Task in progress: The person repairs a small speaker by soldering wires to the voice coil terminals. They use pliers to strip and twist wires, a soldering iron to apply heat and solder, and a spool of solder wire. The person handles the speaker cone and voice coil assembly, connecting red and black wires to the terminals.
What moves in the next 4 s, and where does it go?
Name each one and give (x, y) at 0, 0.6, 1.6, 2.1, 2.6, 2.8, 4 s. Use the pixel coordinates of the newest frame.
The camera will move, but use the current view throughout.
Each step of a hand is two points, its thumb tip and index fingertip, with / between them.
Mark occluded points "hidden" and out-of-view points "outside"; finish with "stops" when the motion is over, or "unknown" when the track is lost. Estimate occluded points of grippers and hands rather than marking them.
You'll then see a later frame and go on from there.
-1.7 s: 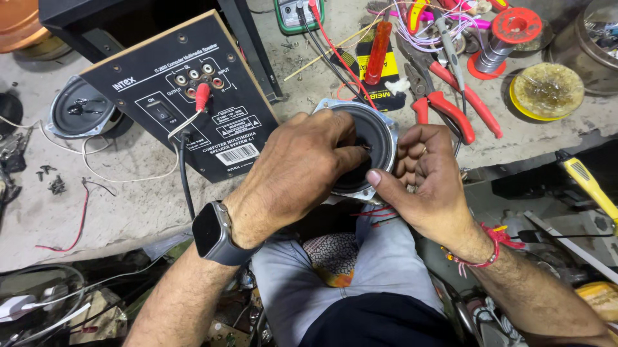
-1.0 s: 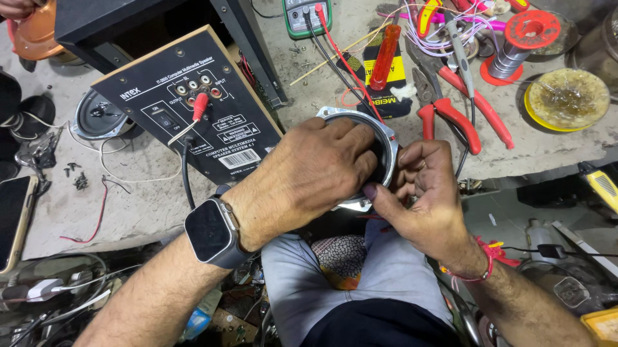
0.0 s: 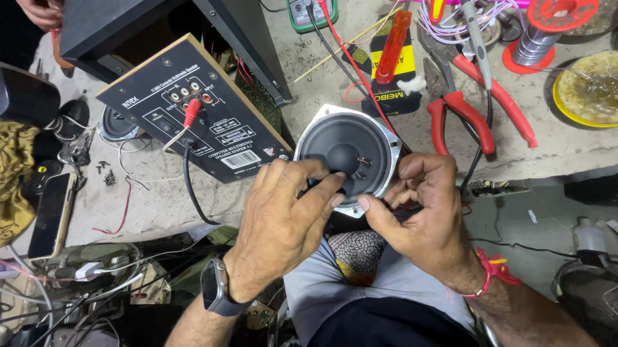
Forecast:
red spool of solder wire: (543, 34) (543, 34) (512, 35) (486, 192) (456, 240) (452, 219) (517, 177)
round yellow tin of flux: (591, 92) (591, 92) (591, 92) (591, 92) (591, 92) (591, 92) (611, 132)
left hand: (340, 203)/(341, 173) (357, 221)/(341, 167) (363, 260)/(357, 267) (419, 261)/(396, 235) (448, 253)/(453, 211) (442, 236)/(438, 200) (544, 186)/(544, 153)
right hand: (366, 202)/(405, 169) (370, 196)/(402, 165) (493, 43)/(533, 7) (487, 231)/(579, 199) (487, 275)/(517, 228) (440, 297)/(483, 265) (552, 154)/outside

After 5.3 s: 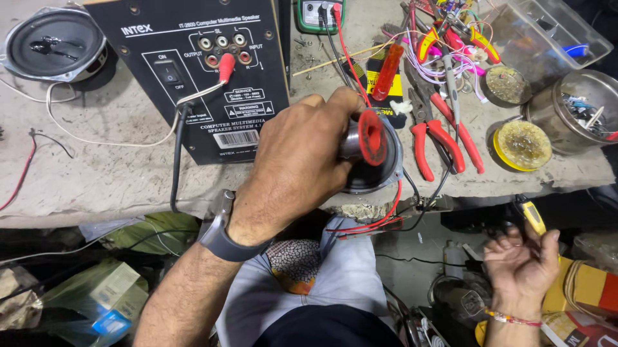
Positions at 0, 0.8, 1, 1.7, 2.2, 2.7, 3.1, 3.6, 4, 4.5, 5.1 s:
red spool of solder wire: (357, 140) (360, 137) (360, 141) (364, 141) (366, 141) (368, 140) (350, 127) (364, 132) (365, 132) (369, 135) (373, 135)
yellow soldering iron: (532, 216) (595, 155) (534, 125) (498, 128) (495, 127) (494, 125) (506, 121) (512, 120) (511, 121) (496, 124) (497, 124)
left hand: (344, 156)/(353, 107) (345, 154)/(348, 107) (345, 155)/(349, 108) (346, 151)/(350, 109) (345, 146)/(353, 103) (345, 145)/(352, 107) (340, 145)/(337, 103) (343, 153)/(345, 97) (347, 155)/(345, 96) (348, 153)/(345, 104) (346, 150)/(346, 103)
right hand: (559, 234)/(526, 234) outside/(605, 178) (584, 115)/(566, 128) (533, 110)/(524, 127) (528, 104)/(520, 126) (526, 105)/(519, 126) (542, 107)/(535, 128) (549, 106)/(543, 123) (549, 108)/(543, 125) (531, 107)/(527, 128) (532, 108)/(528, 128)

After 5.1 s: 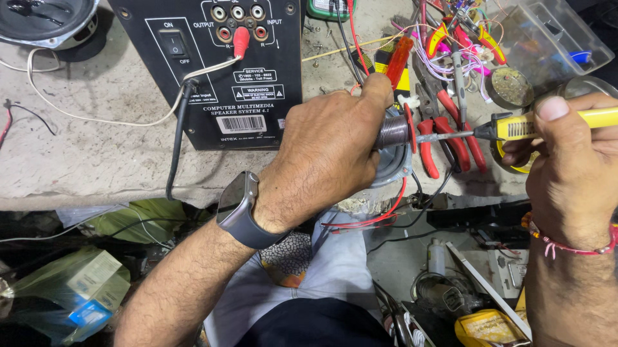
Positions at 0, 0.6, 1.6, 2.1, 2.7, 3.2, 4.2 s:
small black speaker with clean cone and metal frame: (386, 160) (386, 160) (417, 148) (392, 144) (390, 149) (396, 152) (395, 154)
red spool of solder wire: (394, 130) (306, 132) (387, 182) (343, 199) (340, 214) (351, 225) (355, 228)
yellow soldering iron: (517, 127) (559, 130) (493, 239) (484, 220) (485, 208) (480, 208) (475, 211)
left hand: (363, 144)/(369, 94) (307, 158)/(310, 108) (377, 192)/(401, 153) (360, 174)/(372, 154) (355, 177)/(371, 162) (366, 187)/(381, 176) (366, 195)/(382, 180)
right hand: (555, 113)/(548, 134) (603, 135)/(569, 141) (512, 241)/(486, 244) (478, 216)/(449, 219) (468, 202)/(443, 208) (466, 202)/(441, 209) (468, 205)/(444, 214)

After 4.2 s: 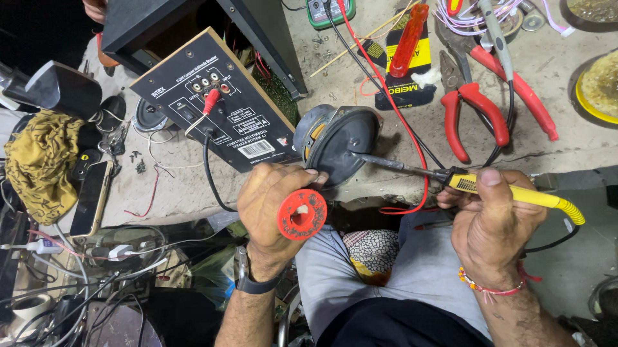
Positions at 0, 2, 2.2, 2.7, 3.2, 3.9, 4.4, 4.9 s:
small black speaker with clean cone and metal frame: (339, 145) (335, 140) (335, 138) (338, 138) (327, 139) (332, 118) (298, 143) (287, 145)
red spool of solder wire: (300, 215) (297, 206) (291, 202) (281, 190) (317, 184) (308, 161) outside (520, 27)
yellow soldering iron: (465, 183) hidden hidden outside outside stops
left hand: (324, 185)/(311, 173) (314, 182)/(305, 165) (316, 177)/(305, 161) (341, 159)/(333, 146) (324, 183)/(306, 162) (315, 163)/(263, 123) (300, 161)/(268, 126) (294, 160)/(273, 132)

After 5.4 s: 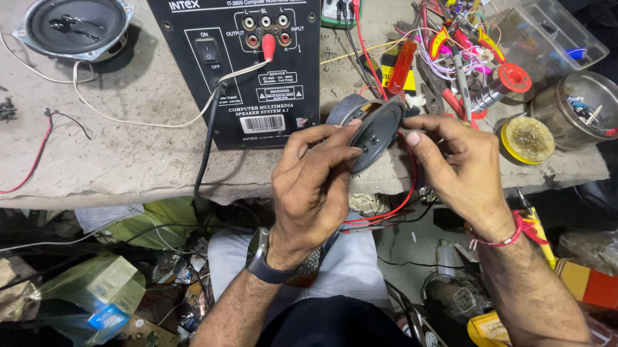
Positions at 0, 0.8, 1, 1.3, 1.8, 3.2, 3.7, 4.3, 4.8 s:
small black speaker with clean cone and metal frame: (371, 135) (365, 132) (365, 131) (367, 132) (367, 130) (378, 134) (390, 128) stops
yellow soldering iron: (538, 231) (538, 231) (538, 231) (538, 231) (538, 231) (537, 232) (598, 287) (444, 225) (440, 222)
left hand: (342, 165)/(351, 149) (347, 167)/(349, 153) (347, 167)/(348, 152) (347, 167)/(349, 153) (349, 167)/(351, 154) (370, 168)/(365, 118) (384, 179)/(379, 94) stops
right hand: (413, 137)/(411, 123) (376, 149)/(377, 137) (376, 153)/(377, 141) (374, 150)/(380, 140) (374, 145)/(382, 140) (582, 240)/(530, 233) (582, 284)/(585, 279) (429, 224)/(454, 212) (423, 219)/(449, 206)

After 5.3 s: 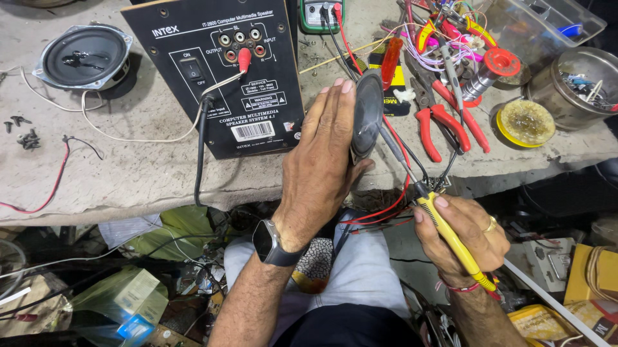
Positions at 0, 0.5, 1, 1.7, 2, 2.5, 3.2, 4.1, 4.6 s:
small black speaker with clean cone and metal frame: (365, 114) (372, 113) (378, 116) (376, 117) (373, 122) (362, 118) (377, 133) (375, 132) (387, 149)
yellow soldering iron: (432, 206) (561, 248) (528, 244) (597, 236) (544, 203) (548, 195) stops
left hand: (370, 164)/(348, 87) (373, 166)/(352, 87) (375, 168)/(357, 96) (376, 166)/(356, 91) (377, 171)/(350, 94) (370, 169)/(336, 93) (398, 152)/(329, 88) (364, 132)/(334, 94) (377, 173)/(343, 113)
right hand: (419, 204)/(438, 197) (528, 262)/(578, 250) (488, 241)/(519, 234) (615, 250)/(596, 236) (545, 206)/(517, 202) (403, 146)/(407, 130) (424, 158)/(409, 121) (391, 144)/(379, 135) (401, 175)/(391, 166)

